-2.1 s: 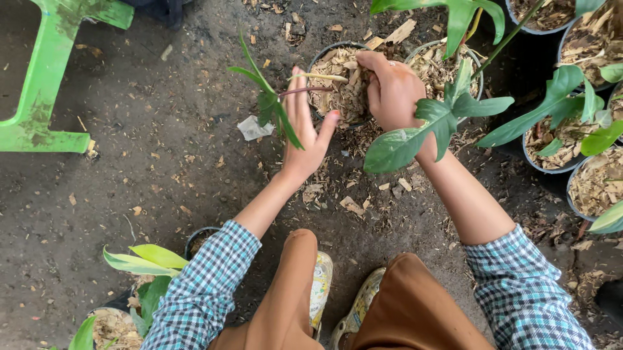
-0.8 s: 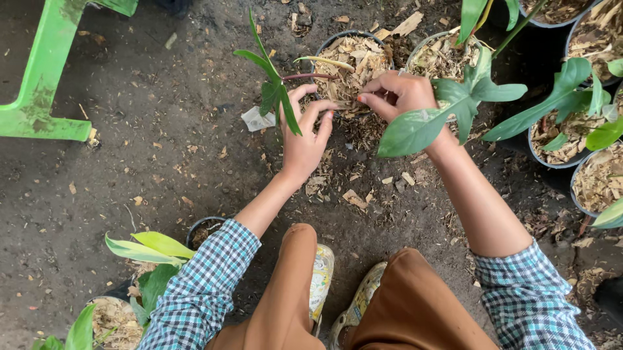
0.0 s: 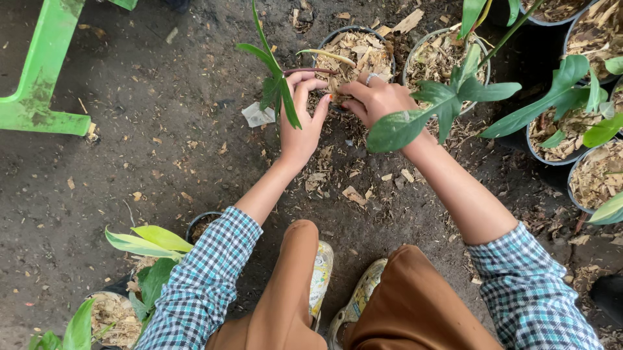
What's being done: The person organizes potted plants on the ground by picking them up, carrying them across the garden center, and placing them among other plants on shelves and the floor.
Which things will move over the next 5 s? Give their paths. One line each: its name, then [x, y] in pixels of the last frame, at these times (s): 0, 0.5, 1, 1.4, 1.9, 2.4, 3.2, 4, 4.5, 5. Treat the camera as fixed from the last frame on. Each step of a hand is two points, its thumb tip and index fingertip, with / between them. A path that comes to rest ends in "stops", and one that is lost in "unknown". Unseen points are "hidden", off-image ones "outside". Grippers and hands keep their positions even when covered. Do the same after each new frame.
left hand: [327, 97]/[321, 87] [348, 129]/[347, 93] [350, 130]/[354, 87] [342, 130]/[352, 92] [343, 124]/[354, 101] [352, 117]/[351, 96] [354, 123]/[358, 105] [343, 121]/[348, 104] [343, 124]/[348, 109] [341, 127]/[347, 110]
right hand: [346, 102]/[344, 91] [374, 98]/[376, 70] [376, 107]/[368, 75] [377, 101]/[387, 79] [377, 109]/[385, 91] [362, 118]/[364, 101] [382, 83]/[384, 67] [377, 101]/[387, 93] [386, 97]/[385, 90] [373, 109]/[379, 103]

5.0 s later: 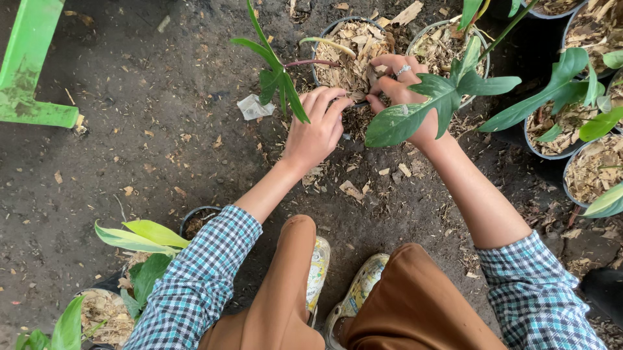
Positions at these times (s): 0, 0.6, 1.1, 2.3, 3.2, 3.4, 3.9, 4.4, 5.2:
black pot with small red-stemmed plant: [352, 58] [352, 58] [352, 58] [347, 64] [345, 65] [347, 67] [366, 66] outside hidden
gray-rimmed pot with tall lobed-leaf plant: [447, 62] [447, 62] [447, 62] [447, 62] [451, 69] [450, 67] [497, 53] hidden hidden
left hand: [340, 119]/[347, 102] [337, 124]/[347, 105] [332, 113]/[326, 89] [323, 102]/[313, 79] [337, 99]/[331, 85] [339, 103]/[333, 91] [354, 102]/[345, 89] [583, 128]/[535, 74] unknown
right hand: [372, 101]/[379, 94] [368, 101]/[373, 93] [398, 55]/[387, 52] [398, 89]/[392, 77] [449, 101]/[461, 79] [445, 100]/[458, 78] [479, 106]/[496, 84] outside unknown

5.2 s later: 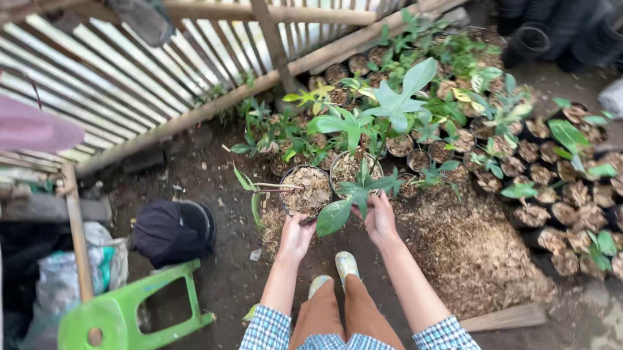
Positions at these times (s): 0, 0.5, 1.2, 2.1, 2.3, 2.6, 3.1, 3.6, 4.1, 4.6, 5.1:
black pot with small red-stemmed plant: [306, 191] [350, 198] [529, 320] outside outside outside outside outside outside outside hidden
gray-rimmed pot with tall lobed-leaf plant: [355, 174] [416, 215] outside outside outside outside outside outside outside hidden hidden
left hand: [303, 217]/[300, 214] [334, 220]/[335, 213] [497, 325]/[504, 314] outside outside outside outside outside outside outside unknown
right hand: [368, 199]/[369, 187] [417, 249]/[427, 229] outside outside outside outside outside outside outside unknown

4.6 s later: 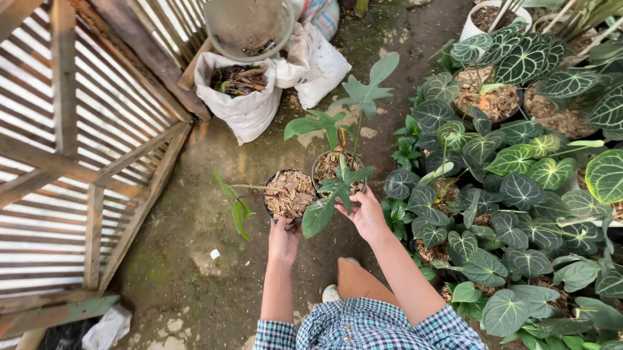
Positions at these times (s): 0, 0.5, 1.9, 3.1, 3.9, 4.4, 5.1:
black pot with small red-stemmed plant: [290, 195] [306, 107] outside outside outside outside outside
gray-rimmed pot with tall lobed-leaf plant: [339, 176] [353, 85] outside outside outside outside outside
left hand: [287, 218]/[284, 208] [304, 126]/[301, 118] outside outside outside outside outside
right hand: [353, 198]/[353, 180] [365, 105]/[365, 94] outside outside outside outside outside

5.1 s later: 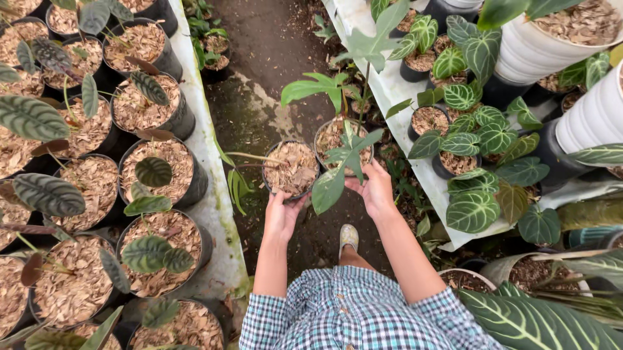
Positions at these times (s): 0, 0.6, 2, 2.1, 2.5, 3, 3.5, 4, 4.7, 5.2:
black pot with small red-stemmed plant: [290, 168] [308, 91] [378, 14] [383, 12] [400, 6] outside [399, 32] [403, 51] [382, 67] [356, 100]
gray-rimmed pot with tall lobed-leaf plant: [344, 146] [352, 63] [422, 19] [427, 20] [436, 20] [420, 20] [408, 53] [411, 77] [370, 92] [339, 124]
left hand: [288, 194]/[284, 180] [307, 110]/[303, 104] [360, 24]/[367, 23] [368, 19]/[375, 16] [384, 8]/[391, 10] outside/[387, 3] [384, 24]/[394, 32] [389, 41]/[398, 52] [370, 52]/[383, 65] [349, 85]/[359, 97]
right hand: [361, 167]/[355, 155] [370, 74]/[366, 69] [422, 33]/[426, 33] [429, 31]/[436, 32] [429, 31]/[437, 34] [405, 32]/[416, 36] [396, 58]/[401, 69] [392, 85]/[394, 97] [351, 96]/[352, 103] [322, 125]/[321, 128]

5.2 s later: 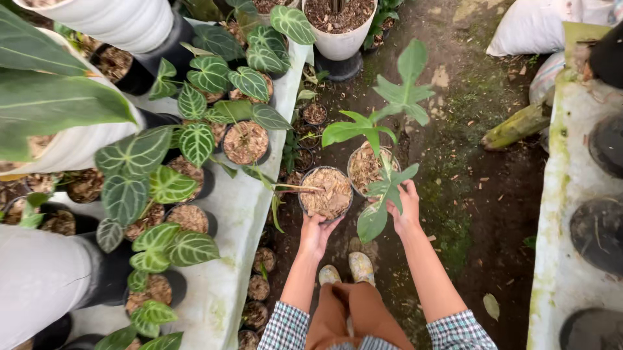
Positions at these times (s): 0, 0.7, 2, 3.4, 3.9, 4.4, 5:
black pot with small red-stemmed plant: [325, 193] [327, 189] [292, 235] [292, 228] [302, 225] [290, 228] [283, 229]
gray-rimmed pot with tall lobed-leaf plant: [373, 170] [354, 173] [291, 205] stops
left hand: [323, 217]/[315, 200] [325, 203]/[318, 193] [296, 245]/[284, 247] [288, 248]/[270, 249] [279, 254]/[283, 246] [263, 248]/[257, 243] [275, 250]/[267, 250]
right hand: [394, 183]/[396, 182] [368, 180]/[369, 176] [303, 198]/[299, 197] [301, 224]/[296, 222] [310, 219]/[306, 216] [298, 227]/[293, 224] [294, 230]/[289, 225]

